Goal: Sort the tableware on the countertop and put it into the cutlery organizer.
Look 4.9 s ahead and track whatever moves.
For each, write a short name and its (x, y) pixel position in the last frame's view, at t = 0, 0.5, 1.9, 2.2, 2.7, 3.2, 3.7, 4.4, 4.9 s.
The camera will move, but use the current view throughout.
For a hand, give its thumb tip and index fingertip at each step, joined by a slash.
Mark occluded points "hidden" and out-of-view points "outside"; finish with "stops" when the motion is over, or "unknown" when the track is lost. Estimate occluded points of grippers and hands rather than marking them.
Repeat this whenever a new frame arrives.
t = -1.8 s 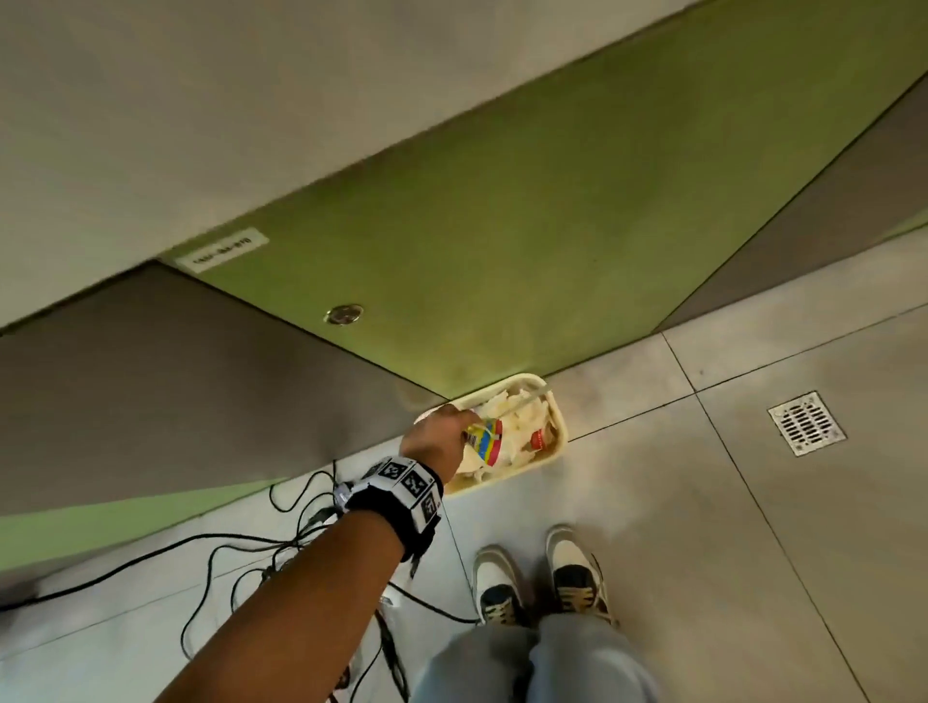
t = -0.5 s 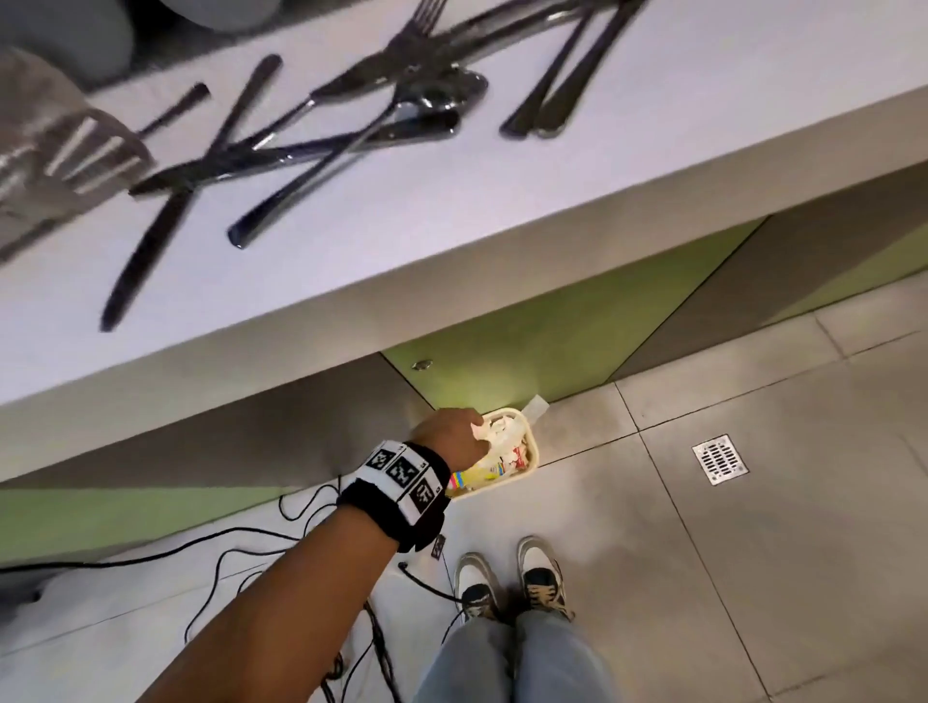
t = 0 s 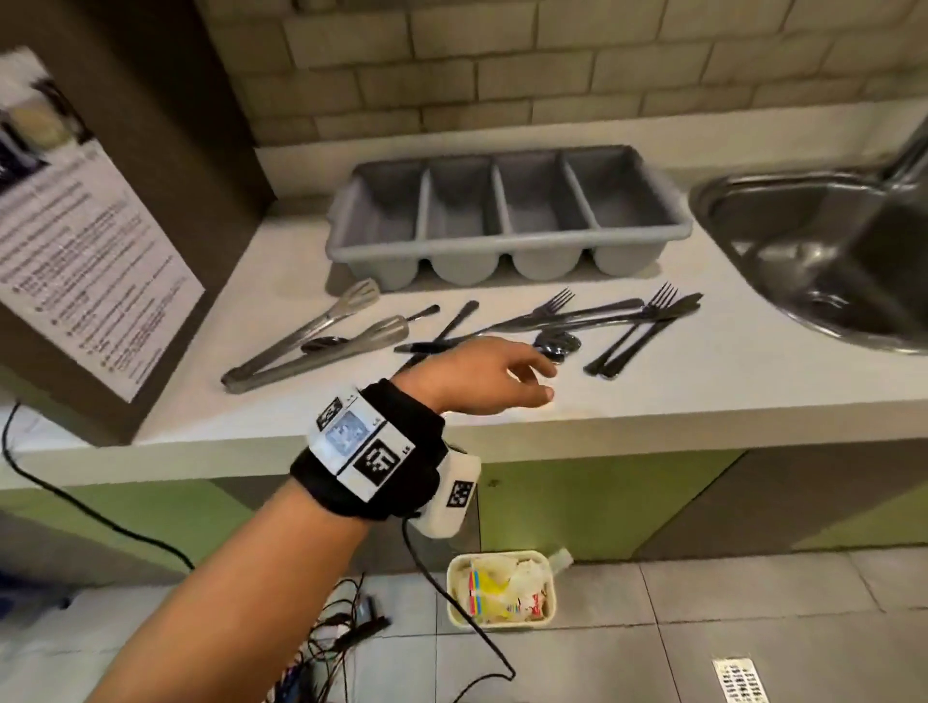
metal tongs: (307, 345) (307, 345) (333, 212) (356, 182) (393, 202) (384, 212) stops
metal spoon: (552, 345) (552, 345) (448, 260) (461, 172) (490, 134) hidden hidden (461, 227) (461, 227)
metal table knife: (428, 346) (428, 346) (428, 346) (428, 346) (428, 346) (428, 346) (428, 346) (428, 346) (479, 356)

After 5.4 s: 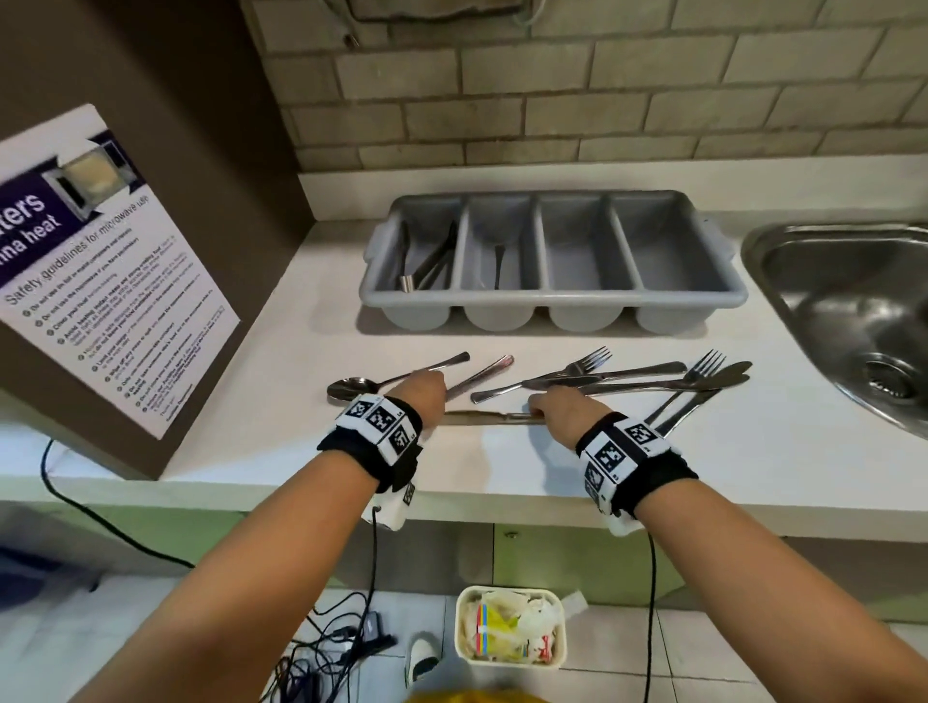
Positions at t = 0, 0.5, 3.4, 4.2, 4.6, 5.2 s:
metal table knife: (458, 388) (412, 307) (569, 267) stops
metal table knife: (508, 417) (495, 366) (575, 267) stops
metal fork: (542, 378) (542, 378) (542, 378) (550, 376) (541, 367) (515, 275)
metal table knife: (664, 386) (664, 386) (664, 386) (660, 387) (669, 390) (659, 325)
left hand: (435, 409)/(439, 390) (405, 306)/(424, 295) unknown
right hand: (550, 410)/(532, 415) (549, 395)/(531, 382) unknown

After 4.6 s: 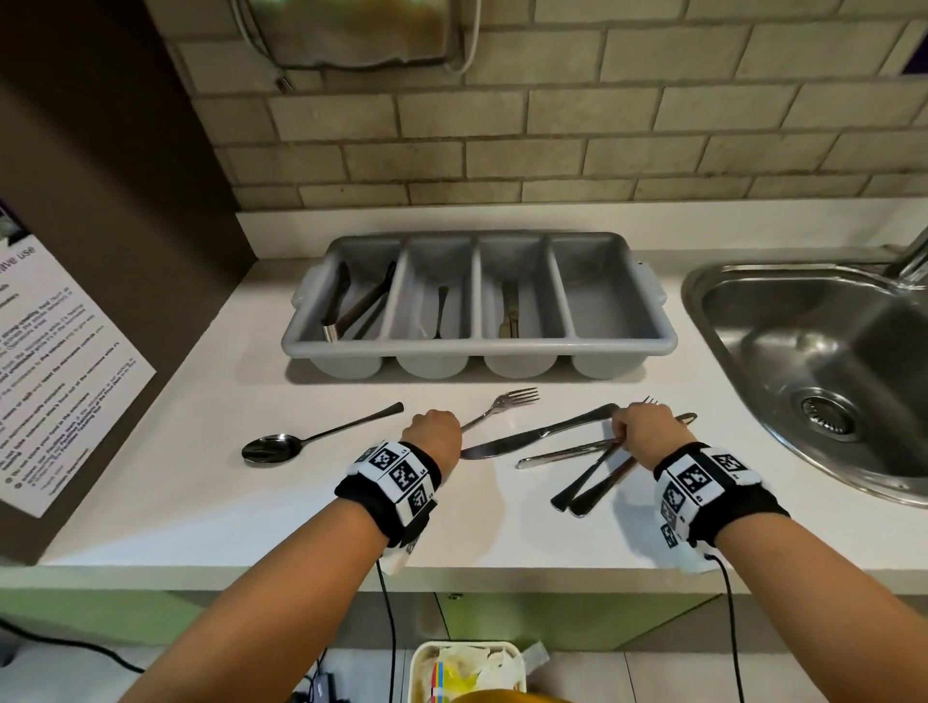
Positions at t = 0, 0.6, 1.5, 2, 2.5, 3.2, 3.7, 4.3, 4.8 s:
metal fork: (481, 416) (445, 327) (559, 271) (582, 314) stops
metal table knife: (605, 444) (588, 383) (615, 243) (614, 259) (573, 280) (513, 310) stops
metal table knife: (615, 477) (615, 477) (615, 477) (615, 477) (615, 477) (615, 477) (615, 477) (630, 460) (638, 461)
left hand: (440, 443)/(440, 425) (406, 353)/(417, 343) (548, 292)/(560, 287) (573, 257)/(578, 253) unknown
right hand: (640, 438)/(624, 448) (619, 394)/(610, 387) (641, 273)/(631, 252) (632, 288)/(615, 266) unknown

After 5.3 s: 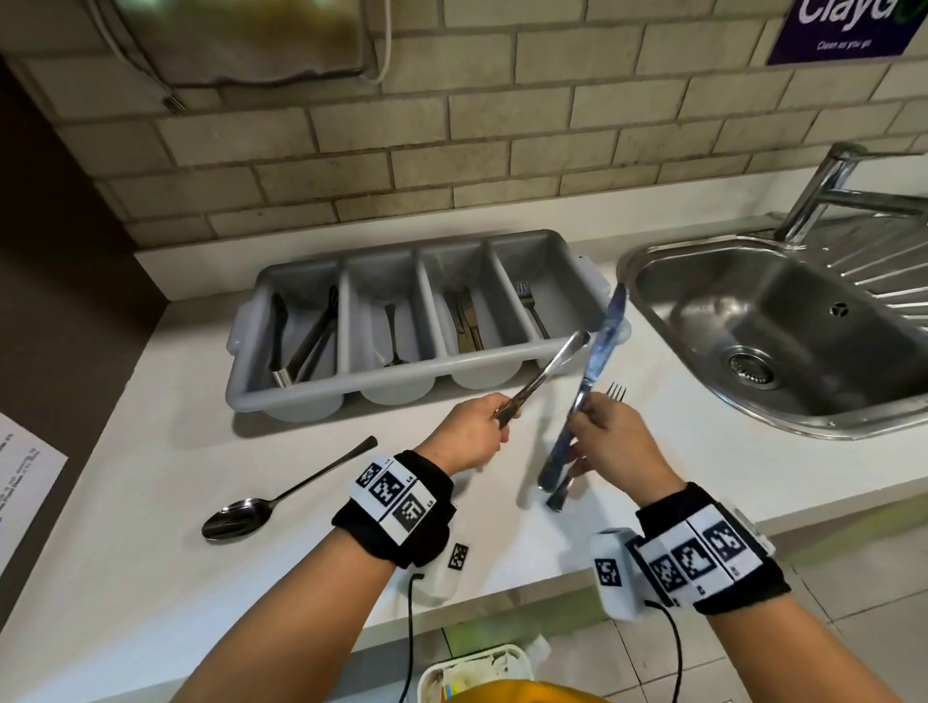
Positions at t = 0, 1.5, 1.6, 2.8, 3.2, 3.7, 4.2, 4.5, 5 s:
metal table knife: (534, 384) hidden hidden (459, 318) stops
metal table knife: (584, 388) hidden hidden (468, 317) stops
large metal spoon: (286, 494) (286, 494) (286, 494) (286, 494) (294, 488) (301, 491) (326, 469) (336, 370) (373, 301)
metal fork: (576, 467) (576, 467) (576, 467) (576, 467) (582, 442) (569, 433) (559, 443) (570, 438) (619, 382)

